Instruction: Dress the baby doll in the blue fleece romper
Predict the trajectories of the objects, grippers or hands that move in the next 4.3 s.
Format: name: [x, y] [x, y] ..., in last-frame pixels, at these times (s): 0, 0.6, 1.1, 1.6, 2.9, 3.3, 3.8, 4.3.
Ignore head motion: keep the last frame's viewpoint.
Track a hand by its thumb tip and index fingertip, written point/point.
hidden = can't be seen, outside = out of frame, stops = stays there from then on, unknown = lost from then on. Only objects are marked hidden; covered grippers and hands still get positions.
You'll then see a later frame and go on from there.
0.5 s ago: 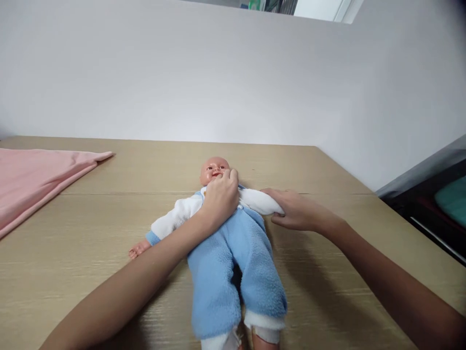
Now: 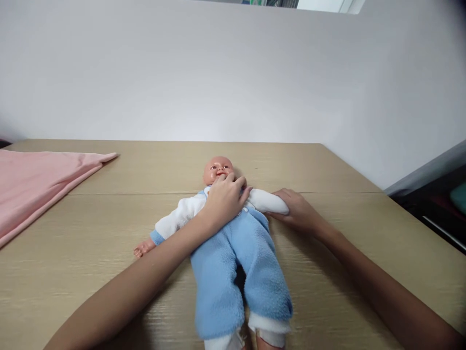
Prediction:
baby doll in white shirt: [232, 219] [230, 216] [229, 213] [226, 218] [227, 214] [224, 218] [221, 223] [207, 221]
blue fleece romper: [237, 248] [237, 249] [236, 247] [232, 252] [233, 247] [230, 253] [230, 250] [219, 259]
left hand: [249, 188]/[242, 189] [198, 196]/[202, 196] [204, 187]/[203, 190] [200, 191]/[204, 189] [192, 190]/[195, 191] [208, 186]/[213, 187] [237, 224]/[241, 193] [219, 197]/[210, 191]
right hand: [267, 213]/[268, 199] [245, 192]/[238, 189] [244, 189]/[235, 189] [238, 190]/[235, 191] [266, 203]/[263, 201] [286, 226]/[283, 208] [254, 203]/[263, 193] [213, 234]/[202, 209]

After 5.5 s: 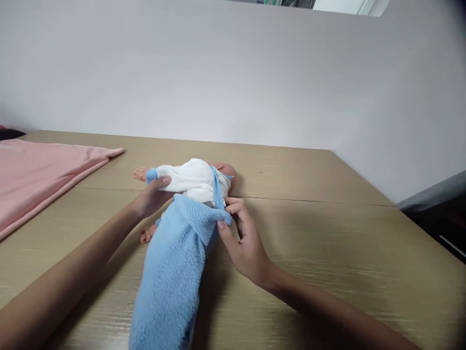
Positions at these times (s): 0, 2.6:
baby doll in white shirt: [192, 206] [175, 198]
blue fleece romper: [177, 259] [172, 248]
right hand: [219, 221]/[223, 220] [179, 185]/[187, 185]

